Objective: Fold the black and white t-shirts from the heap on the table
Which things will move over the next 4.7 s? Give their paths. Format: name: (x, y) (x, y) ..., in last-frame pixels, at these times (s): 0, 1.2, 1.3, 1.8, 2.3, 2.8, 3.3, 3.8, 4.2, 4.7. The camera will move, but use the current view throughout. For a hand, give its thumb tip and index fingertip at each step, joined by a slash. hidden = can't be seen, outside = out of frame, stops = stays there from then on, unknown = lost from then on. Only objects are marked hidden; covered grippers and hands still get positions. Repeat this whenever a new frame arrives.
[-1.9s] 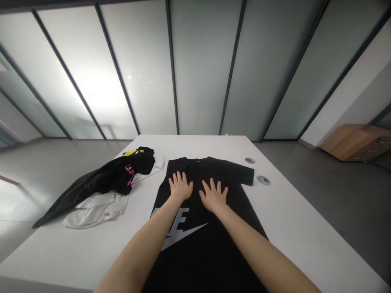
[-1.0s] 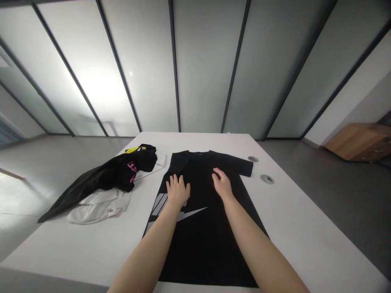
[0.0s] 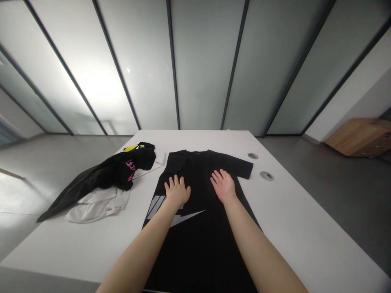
left hand: (189, 187)/(181, 178) (196, 190)/(189, 179) unknown
right hand: (224, 171)/(220, 167) (220, 173)/(220, 168) (219, 173)/(217, 172) (217, 174)/(221, 171) (215, 162)/(215, 162) (214, 159)/(212, 159) (211, 164)/(217, 156) (214, 158)/(216, 156) (209, 160)/(217, 153) (207, 166)/(210, 160)

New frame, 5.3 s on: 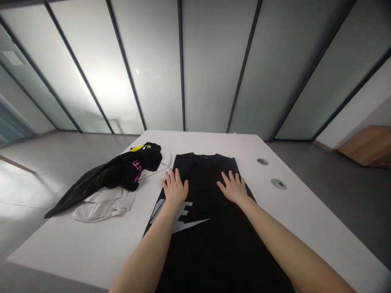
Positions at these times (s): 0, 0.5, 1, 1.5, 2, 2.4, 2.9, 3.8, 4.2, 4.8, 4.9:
black Nike t-shirt: (206, 214) (207, 215) (208, 223) (209, 234) (209, 232) (209, 227) (208, 215) (209, 217) (209, 217) (208, 220) (207, 221)
left hand: (187, 183)/(177, 171) (187, 179)/(178, 171) (191, 186)/(184, 179) (189, 176)/(182, 168) (199, 191)/(191, 179) (201, 188)/(193, 177) (193, 178)/(188, 169) (191, 187)/(184, 176) (191, 187)/(184, 176) (195, 191)/(188, 179) (201, 197)/(192, 183)
right hand: (217, 182)/(222, 173) (217, 181)/(222, 172) (226, 187)/(230, 183) (222, 180)/(230, 172) (214, 192)/(221, 181) (210, 191)/(217, 180) (216, 177)/(212, 171) (222, 170)/(229, 163) (221, 170)/(229, 162) (217, 189)/(222, 178) (217, 197)/(222, 184)

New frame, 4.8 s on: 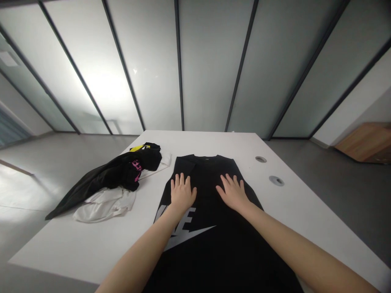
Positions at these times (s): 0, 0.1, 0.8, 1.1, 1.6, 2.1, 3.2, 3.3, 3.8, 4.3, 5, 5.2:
black Nike t-shirt: (208, 216) (206, 217) (207, 201) (208, 202) (208, 200) (205, 190) (207, 173) (207, 173) (207, 183) (206, 192) (208, 197) (207, 201)
left hand: (194, 189)/(188, 177) (200, 195)/(191, 182) (201, 182)/(194, 172) (187, 185)/(180, 175) (204, 201)/(196, 186) (195, 190)/(188, 178) (191, 187)/(186, 177) (184, 188)/(178, 178) (189, 190)/(184, 183) (190, 196)/(184, 192) (194, 206)/(191, 192) (198, 194)/(192, 190)
right hand: (216, 186)/(221, 176) (216, 194)/(221, 182) (215, 182)/(220, 172) (222, 180)/(225, 172) (205, 200)/(210, 188) (220, 187)/(223, 177) (217, 191)/(221, 180) (225, 190)/(230, 180) (223, 197)/(226, 186) (221, 202)/(225, 200) (232, 198)/(236, 197) (235, 197)/(240, 198)

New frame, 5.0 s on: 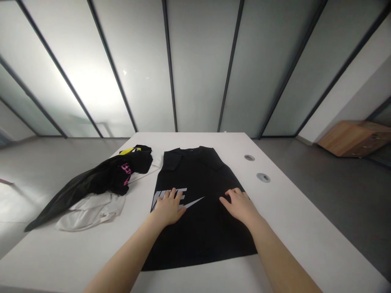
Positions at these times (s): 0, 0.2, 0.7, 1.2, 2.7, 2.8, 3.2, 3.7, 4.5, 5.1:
black Nike t-shirt: (198, 198) (197, 201) (197, 201) (197, 203) (192, 205) (192, 205) (189, 206) (188, 204) (192, 207) (186, 208)
left hand: (184, 207)/(182, 193) (188, 195)/(182, 191) (187, 191)/(182, 179) (183, 191)/(179, 180) unknown
right hand: (222, 197)/(226, 196) (224, 196)/(229, 197) (214, 216)/(211, 196) (223, 201)/(227, 193) (213, 224)/(200, 205) (210, 229)/(197, 208) (207, 236)/(196, 211) (199, 240)/(188, 217) (217, 230)/(218, 227) (198, 249)/(192, 238)

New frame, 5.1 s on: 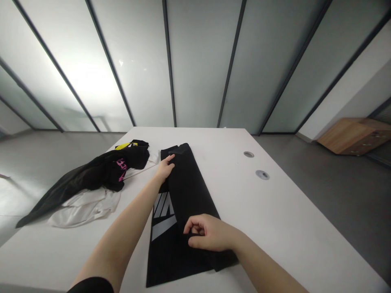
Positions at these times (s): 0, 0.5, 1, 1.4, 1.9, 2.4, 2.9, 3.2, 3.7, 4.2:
black Nike t-shirt: (181, 206) (179, 204) (179, 205) (177, 205) (181, 210) (188, 216) (187, 217) (187, 217) (189, 215) (190, 215)
left hand: (175, 166)/(174, 155) (162, 168)/(163, 159) (163, 161)/(164, 153) (168, 161)/(168, 156) (185, 171)/(181, 163) (184, 173)/(179, 168) (174, 186)/(173, 187) (179, 183)/(176, 193) (173, 185)/(171, 195) (174, 189)/(173, 193)
right hand: (191, 249)/(185, 237) (177, 275)/(163, 247) (178, 257)/(165, 241) (189, 224)/(183, 211) (190, 216)/(187, 203) (195, 206)/(193, 199) (196, 204)/(197, 191) (192, 189)/(191, 183) (193, 165)/(197, 158) (205, 158)/(209, 156)

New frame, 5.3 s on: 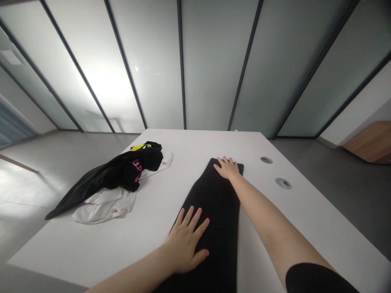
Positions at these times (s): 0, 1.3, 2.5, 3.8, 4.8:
black Nike t-shirt: (211, 217) (213, 207) (207, 183) (210, 207) (210, 231)
left hand: (209, 255)/(211, 219) (225, 257)/(221, 227) (208, 199)/(201, 183) (208, 202)/(201, 186) (206, 201)/(198, 191)
right hand: (214, 165)/(217, 158) (203, 176)/(202, 168) (207, 189)/(208, 177) (216, 199)/(219, 185) (215, 200)/(217, 191)

